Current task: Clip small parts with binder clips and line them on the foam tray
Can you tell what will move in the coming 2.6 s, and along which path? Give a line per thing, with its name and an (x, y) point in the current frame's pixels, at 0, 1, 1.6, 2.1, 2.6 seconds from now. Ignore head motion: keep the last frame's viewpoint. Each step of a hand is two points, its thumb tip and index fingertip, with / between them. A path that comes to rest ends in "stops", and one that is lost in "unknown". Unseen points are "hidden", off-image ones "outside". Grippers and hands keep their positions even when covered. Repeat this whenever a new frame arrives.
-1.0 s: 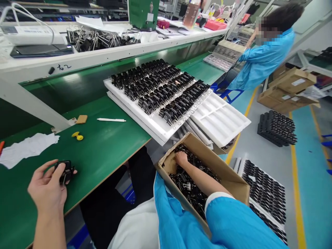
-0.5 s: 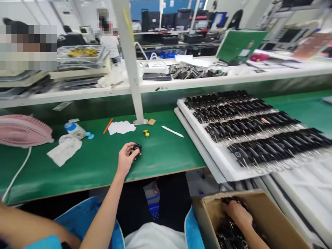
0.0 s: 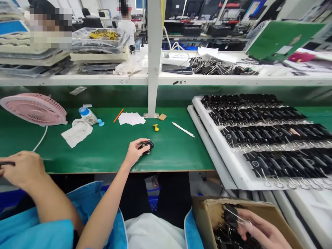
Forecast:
small black plastic part: (147, 145) (151, 150) (151, 150) (250, 158) (261, 168)
black binder clip: (231, 216) (159, 150) (159, 148) (262, 170) (270, 179)
left hand: (151, 146)/(150, 141) (155, 152)/(156, 147) (155, 151)/(155, 144) (151, 142)/(151, 136) (153, 144)/(152, 138)
right hand: (240, 218)/(232, 213) (163, 148)/(159, 147) (158, 151)/(155, 144) (256, 170)/(263, 169) (260, 170)/(264, 170)

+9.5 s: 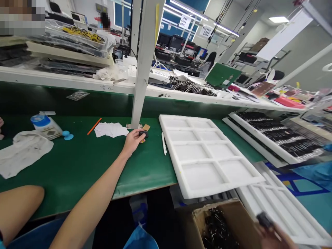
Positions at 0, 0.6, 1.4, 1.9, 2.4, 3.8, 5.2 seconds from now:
small black plastic part: (143, 133) (146, 137) (149, 140) (143, 138) (145, 137) (146, 138) (151, 145)
black binder clip: hidden (158, 141) (157, 142) (148, 144) (145, 144) (145, 145) (147, 145)
black binder clip: hidden hidden hidden hidden hidden (256, 227) (160, 147)
left hand: (146, 134)/(144, 131) (148, 136)/(147, 133) (151, 140)/(149, 136) (147, 135)/(146, 131) (150, 137)/(147, 132) (150, 138)/(148, 133) (154, 146)/(155, 142)

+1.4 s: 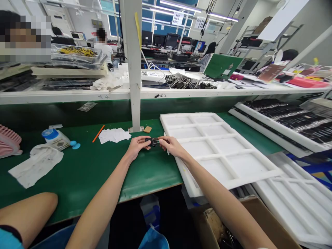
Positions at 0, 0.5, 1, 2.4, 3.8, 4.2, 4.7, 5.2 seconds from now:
small black plastic part: (149, 142) (143, 141) (145, 139) (146, 140) (151, 147) (154, 148) (163, 141) (153, 153)
black binder clip: (156, 142) (147, 146) (144, 146) (145, 147) (147, 147) (148, 147) (157, 140) (147, 152)
black binder clip: hidden hidden hidden (272, 226) (158, 148) (159, 146) (168, 143) (159, 154)
left hand: (152, 141)/(151, 138) (148, 137)/(147, 133) (150, 139)/(148, 134) (151, 140)/(149, 135) (155, 147)/(156, 143) (156, 147)/(157, 142) (129, 129)/(134, 134) (128, 128)/(134, 134)
right hand: (158, 139)/(155, 139) (250, 209)/(255, 211) (226, 226)/(226, 227) (285, 222)/(274, 223) (162, 143)/(165, 151) (158, 147)/(157, 145) (168, 137)/(167, 138) (160, 147)/(160, 147)

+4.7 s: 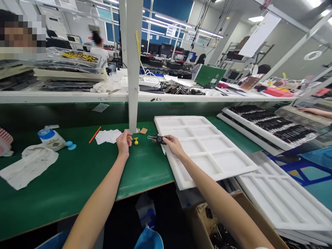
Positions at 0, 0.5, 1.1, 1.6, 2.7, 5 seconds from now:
small black plastic part: (159, 140) (151, 149) (199, 122) stops
black binder clip: (154, 138) (146, 148) (197, 119) (197, 116) (196, 119) (196, 119)
black binder clip: (164, 140) (156, 150) (201, 125) (202, 121) stops
left hand: (127, 130)/(131, 135) (125, 129)/(132, 135) (129, 129)/(133, 134) (131, 129)/(136, 134) (131, 132)/(134, 138) (139, 137)/(134, 134)
right hand: (163, 138)/(162, 139) (156, 146)/(156, 147) (200, 124)/(203, 125) (201, 120)/(203, 120) outside (268, 197)/(260, 200)

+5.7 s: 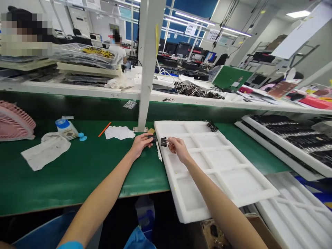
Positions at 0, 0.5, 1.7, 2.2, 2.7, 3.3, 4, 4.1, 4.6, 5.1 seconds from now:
small black plastic part: (152, 138) (154, 142) (156, 139) (155, 142) (156, 143) (157, 147) (157, 148) (158, 148) (211, 123) (211, 124)
black binder clip: (164, 142) (161, 143) (151, 144) (151, 148) (152, 149) (151, 148) (152, 148) (152, 147) (208, 121) (208, 122)
black binder clip: hidden hidden hidden (271, 238) (172, 145) (164, 149) (163, 149) (163, 148) (214, 126) (214, 127)
left hand: (154, 138)/(154, 135) (157, 142)/(157, 138) (161, 140)/(157, 134) (160, 142)/(158, 138) (159, 145)/(159, 140) (160, 148)/(161, 144) (161, 149)/(161, 145) (160, 148)/(161, 142) (160, 141)/(162, 139) (160, 141)/(162, 139)
right hand: (169, 136)/(169, 144) (166, 142)/(163, 144) (223, 229)/(223, 228) (273, 235)/(272, 239) (176, 146)/(175, 148) (169, 147)/(165, 150) (166, 148)/(163, 147) (164, 149)/(162, 148) (212, 126)/(212, 128) (213, 127)/(217, 126)

